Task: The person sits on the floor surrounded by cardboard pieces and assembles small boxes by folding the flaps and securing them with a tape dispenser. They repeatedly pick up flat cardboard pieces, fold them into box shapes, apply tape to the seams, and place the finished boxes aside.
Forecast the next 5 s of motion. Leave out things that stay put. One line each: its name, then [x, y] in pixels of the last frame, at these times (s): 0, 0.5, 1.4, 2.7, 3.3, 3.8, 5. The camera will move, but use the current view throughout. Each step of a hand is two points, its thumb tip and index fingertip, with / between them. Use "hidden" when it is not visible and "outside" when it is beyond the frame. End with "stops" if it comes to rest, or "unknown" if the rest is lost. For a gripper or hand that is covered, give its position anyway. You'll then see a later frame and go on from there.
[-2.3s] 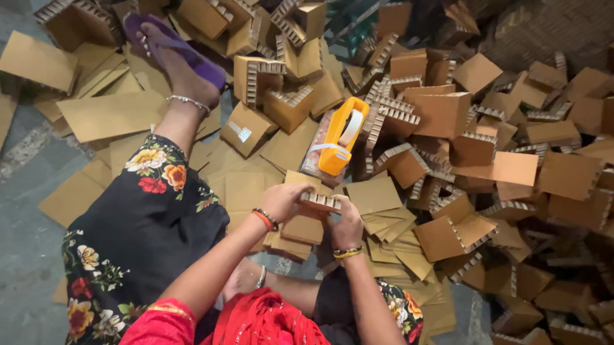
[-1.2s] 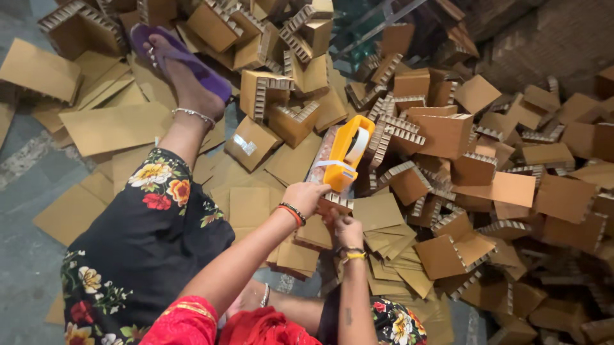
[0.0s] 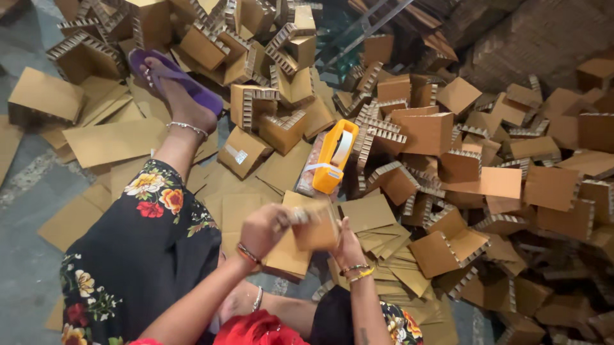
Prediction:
honeycomb cardboard corner piece: [313, 225] [306, 217] [313, 211] [309, 227] [308, 215] [318, 205] [295, 240]
roll of clear tape: [342, 149] [342, 149] [342, 149] [342, 149] [330, 152] stops
left hand: [289, 218]/[285, 206] [289, 213]/[277, 196] [308, 206]/[309, 198] [303, 227]/[322, 213] [292, 209]/[303, 195] [306, 199]/[310, 186] [286, 231]/[294, 218]
right hand: [341, 221]/[326, 221] [322, 224]/[326, 208] [311, 215]/[318, 233] [312, 236]/[323, 216] [326, 170]/[326, 175] [323, 213]/[322, 225] [337, 215]/[335, 211]

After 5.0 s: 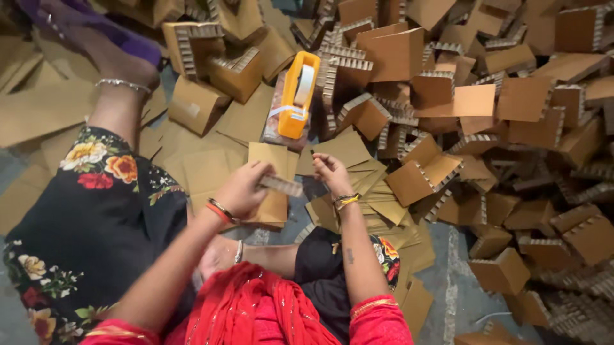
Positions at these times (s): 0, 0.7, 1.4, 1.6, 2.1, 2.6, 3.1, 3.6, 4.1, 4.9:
honeycomb cardboard corner piece: [365, 115] [377, 116] [253, 205] [258, 199] [267, 196] [267, 196] [256, 186] [274, 194] [277, 187] [286, 166]
thin cardboard sheet: hidden hidden hidden hidden [337, 169] [331, 159] [285, 203] [273, 211] [272, 205] [279, 189]
long cardboard sheet: [269, 161] [269, 161] [239, 172] [242, 165] [249, 162] [244, 168] [230, 171] hidden hidden hidden
left hand: [265, 187]/[271, 173] [239, 159]/[239, 149] [258, 169]/[258, 165] [260, 198]/[260, 178] [253, 193]/[262, 178] [256, 193]/[263, 178] [256, 190]/[263, 176] [257, 210]/[273, 182] [275, 186]/[271, 172] [276, 154]/[280, 150]
right hand: [317, 162]/[315, 158] [391, 119]/[404, 118] [253, 193]/[255, 173] [254, 192]/[261, 168] [338, 185]/[347, 158] [348, 168]/[349, 176] [295, 204]/[297, 189] [290, 198]/[293, 177] [293, 194]/[295, 174] [310, 135]/[310, 129]

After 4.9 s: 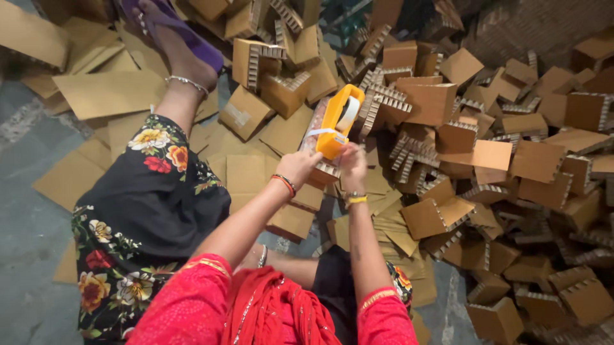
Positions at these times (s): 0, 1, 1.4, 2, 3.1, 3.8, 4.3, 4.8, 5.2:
honeycomb cardboard corner piece: [323, 174] [325, 175] [327, 177] [304, 161] [321, 178] [325, 176] [321, 189] [314, 195] [315, 172]
thin cardboard sheet: [309, 195] [307, 196] [314, 192] [311, 169] [306, 198] [306, 199] [306, 208] hidden hidden
left hand: [312, 162]/[316, 159] [316, 165]/[320, 158] [318, 166]/[326, 162] [290, 164]/[279, 155] [310, 164]/[310, 168] [314, 161]/[314, 162] [318, 181]/[317, 175] [306, 204]/[315, 186] [307, 173]/[317, 154]
right hand: [346, 150]/[345, 145] [322, 170]/[339, 161] [334, 162]/[330, 168] [317, 192]/[324, 171] [344, 126]/[342, 132] [321, 175]/[327, 172] [327, 178]/[322, 180] [329, 183]/[331, 174] [316, 182]/[321, 169]

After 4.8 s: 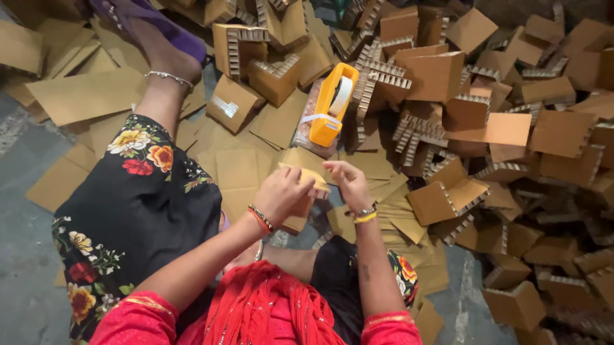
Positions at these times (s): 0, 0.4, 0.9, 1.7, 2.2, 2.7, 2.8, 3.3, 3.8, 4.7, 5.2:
honeycomb cardboard corner piece: [307, 192] [311, 164] [318, 163] stops
left hand: [300, 202]/[308, 182] [302, 166]/[311, 145] [305, 157]/[312, 147] stops
right hand: [325, 176]/[327, 166] [314, 174]/[318, 160] [345, 112]/[341, 125] [346, 81]/[367, 72] [334, 99]/[352, 83] [345, 93]/[349, 93] [342, 92]/[346, 92] [337, 115]/[340, 116] [339, 119]/[358, 113] [340, 108]/[348, 111] [341, 107]/[346, 125]

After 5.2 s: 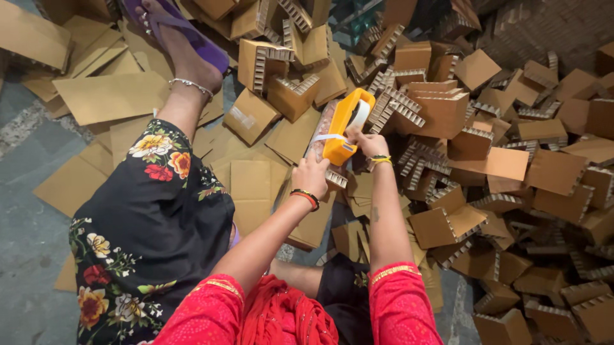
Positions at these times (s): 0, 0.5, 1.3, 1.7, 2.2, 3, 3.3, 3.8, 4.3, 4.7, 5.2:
honeycomb cardboard corner piece: [334, 181] [334, 180] [334, 178] [330, 176] [329, 179] [330, 179] [332, 182] [331, 198] [310, 216] [287, 158] hidden
honeycomb cardboard corner piece: [446, 224] [446, 224] [446, 224] [446, 224] [446, 224] [446, 224] [446, 224] [446, 224] [446, 224] [454, 220] [314, 211]
left hand: [320, 174]/[325, 166] [321, 174]/[325, 166] [318, 173]/[325, 164] [315, 170]/[324, 159] [311, 173]/[322, 164] [319, 174]/[320, 162] [320, 173]/[324, 163] [322, 195]/[328, 185] [300, 208]/[308, 201] [296, 162]/[296, 146] [284, 199]/[283, 194]
right hand: [353, 128]/[356, 145] [346, 157]/[341, 166] [345, 158]/[350, 161] [376, 180]/[373, 184] [381, 176]/[386, 183] [326, 182]/[331, 200] [327, 186]/[337, 173] [333, 184]/[333, 189] [364, 190]/[365, 184] [436, 210]/[449, 203] [314, 241]/[311, 224]

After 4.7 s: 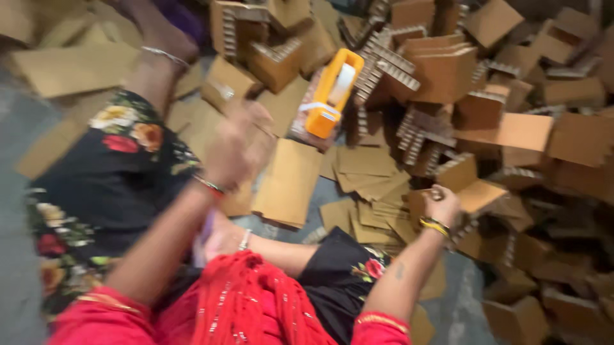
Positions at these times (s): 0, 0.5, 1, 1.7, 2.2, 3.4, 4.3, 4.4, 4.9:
honeycomb cardboard corner piece: [455, 201] [290, 191] [288, 192] [290, 196] [290, 196] [292, 181] [303, 189] [305, 177] [315, 166]
thin cardboard sheet: hidden hidden hidden hidden [361, 166] [291, 207] [295, 206] [295, 194] [301, 190]
long cardboard sheet: [288, 182] [288, 182] [277, 159] [267, 161] [282, 153] hidden hidden hidden hidden
left hand: [263, 138]/[261, 121] [270, 180]/[270, 174] [291, 152]/[284, 136] [301, 198]/[302, 178] [282, 189]/[298, 174] [288, 186]/[302, 171] [290, 184]/[305, 173] [297, 167]/[303, 161] [305, 151]/[304, 154]
right hand: [437, 191]/[452, 183] [294, 223]/[291, 205] [302, 184]/[306, 171] [302, 194]/[302, 162] [357, 170]/[388, 147] [306, 201]/[304, 179] [317, 190]/[319, 169] [318, 183]/[322, 168] [314, 164]/[322, 154]

